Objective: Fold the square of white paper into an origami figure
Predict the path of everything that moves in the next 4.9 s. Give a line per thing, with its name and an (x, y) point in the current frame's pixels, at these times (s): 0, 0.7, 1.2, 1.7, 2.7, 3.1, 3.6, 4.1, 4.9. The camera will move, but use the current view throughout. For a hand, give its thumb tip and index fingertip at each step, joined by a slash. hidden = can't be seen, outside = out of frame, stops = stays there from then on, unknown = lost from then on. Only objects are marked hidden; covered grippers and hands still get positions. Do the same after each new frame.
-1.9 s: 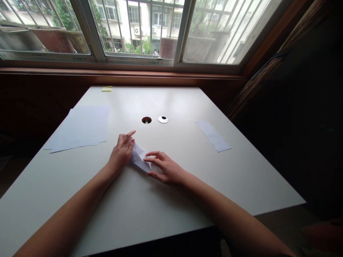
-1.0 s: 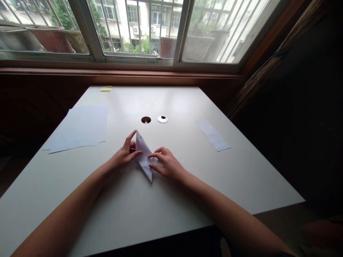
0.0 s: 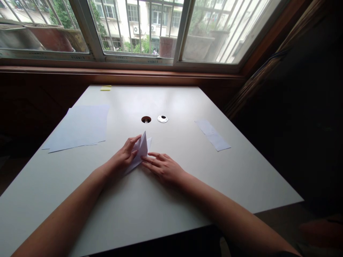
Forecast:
folded white origami paper: (140, 153) (146, 153) (147, 153) (150, 151) stops
right hand: (153, 170)/(142, 163) (153, 160)/(154, 158) (154, 160)/(155, 157) (157, 157)/(157, 157) (160, 157)/(156, 154) (161, 157)/(156, 154) (160, 157)/(154, 152) (160, 158)/(154, 152) (154, 157)/(156, 154)

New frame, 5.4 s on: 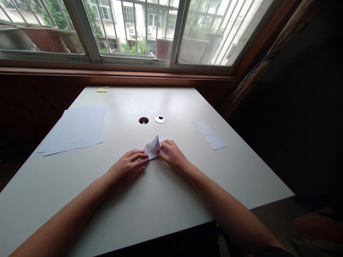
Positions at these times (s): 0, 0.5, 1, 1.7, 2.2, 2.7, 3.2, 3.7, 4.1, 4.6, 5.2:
folded white origami paper: (152, 150) (152, 155) (151, 159) (151, 160) (152, 160) (152, 160) (152, 160) (152, 163) (152, 167) (151, 169) (154, 163)
left hand: (143, 168)/(151, 161) (143, 165)/(148, 160) (143, 158)/(144, 157) (143, 159)/(142, 161) (142, 158)/(145, 160) (143, 157)/(142, 159) (143, 158)/(141, 161) (145, 160)/(147, 161) (147, 161)/(144, 162) (151, 157)/(149, 158) (152, 157)/(150, 146)
right hand: (159, 153)/(159, 152) (162, 154)/(159, 153) (159, 157)/(157, 157) (158, 157)/(156, 157) (161, 156)/(158, 157) (161, 155)/(161, 157) (161, 155)/(161, 156) (158, 158)/(157, 159) (155, 159)/(156, 160) (154, 163)/(157, 162) (158, 159)/(158, 151)

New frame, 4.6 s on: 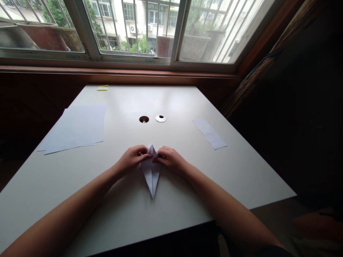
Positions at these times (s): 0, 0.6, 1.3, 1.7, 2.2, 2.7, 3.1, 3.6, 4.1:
folded white origami paper: (151, 168) (154, 162) (155, 166) (155, 165) (154, 160) (154, 158) (153, 158) (153, 158) (154, 164)
left hand: (151, 156)/(149, 158) (151, 156)/(150, 145) (147, 170)/(151, 172) (145, 166)/(146, 163) (146, 155)/(148, 156) (148, 156)/(145, 152) (145, 154)/(145, 152) (148, 156)/(149, 151) (148, 160)/(145, 161)
right hand: (154, 162)/(157, 161) (157, 158)/(158, 150) (160, 162)/(161, 160) (160, 162)/(161, 161) (160, 154)/(162, 155) (161, 153)/(162, 154) (161, 154)/(161, 155) (161, 154)/(161, 155) (159, 157)/(159, 156)

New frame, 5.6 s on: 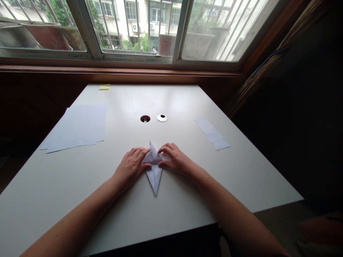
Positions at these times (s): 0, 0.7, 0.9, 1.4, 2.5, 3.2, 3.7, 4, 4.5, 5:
left hand: (151, 164)/(151, 151) (147, 162)/(150, 157) (147, 163)/(150, 165) (147, 160)/(149, 147) (150, 161)/(156, 151) (149, 159)/(150, 151) (151, 162)/(152, 157) (153, 164)/(156, 162) (151, 160)/(150, 157) (152, 160)/(150, 157)
right hand: (160, 164)/(158, 155) (162, 161)/(159, 162) (163, 160)/(160, 163) (160, 159)/(160, 157) (161, 156)/(160, 153) (161, 156)/(159, 147) (163, 154)/(158, 147) (165, 153)/(158, 148) (162, 155)/(160, 150) (161, 154)/(161, 152)

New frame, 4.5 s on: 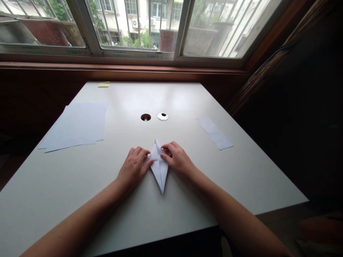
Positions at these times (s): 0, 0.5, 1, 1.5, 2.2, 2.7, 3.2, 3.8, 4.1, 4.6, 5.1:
folded white origami paper: (159, 164) (158, 164) (160, 158) (156, 156) (153, 156) (152, 162) (152, 163) (156, 166) (156, 163) (156, 158) (158, 152)
left hand: (152, 160)/(151, 157) (152, 160)/(151, 157) (153, 160)/(153, 151) (150, 159)/(153, 158) (148, 160)/(147, 161) (149, 156)/(148, 161) (150, 156)/(146, 151) (155, 158)/(154, 155) (156, 157)/(151, 164) (152, 154)/(150, 150) (154, 157)/(151, 158)
right hand: (163, 155)/(161, 150) (162, 154)/(162, 152) (165, 148)/(165, 149) (162, 151)/(162, 152) (158, 157)/(159, 156) (159, 152)/(160, 153) (158, 155)/(161, 137) (160, 150)/(163, 140) (162, 148)/(165, 138) (166, 145)/(169, 137) (171, 141)/(175, 133)

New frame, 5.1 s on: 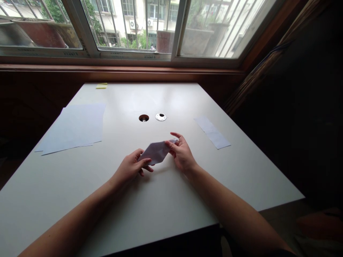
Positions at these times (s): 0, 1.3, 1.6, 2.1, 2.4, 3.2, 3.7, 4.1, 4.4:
folded white origami paper: (156, 153) (148, 151) stops
left hand: (152, 158)/(149, 158) (153, 168)/(158, 154) (152, 173)/(158, 156) (152, 173)/(159, 158) (151, 170)/(159, 157) (149, 169)/(158, 159) (151, 167)/(158, 159) (155, 167)/(162, 157) (157, 166)/(163, 157)
right hand: (168, 141)/(172, 134) (161, 154)/(160, 146) (166, 154)/(163, 151) (166, 154)/(164, 154) (159, 157)/(160, 155) (168, 160)/(162, 152) (171, 163)/(162, 156) (174, 165)/(166, 158) (175, 165)/(167, 156)

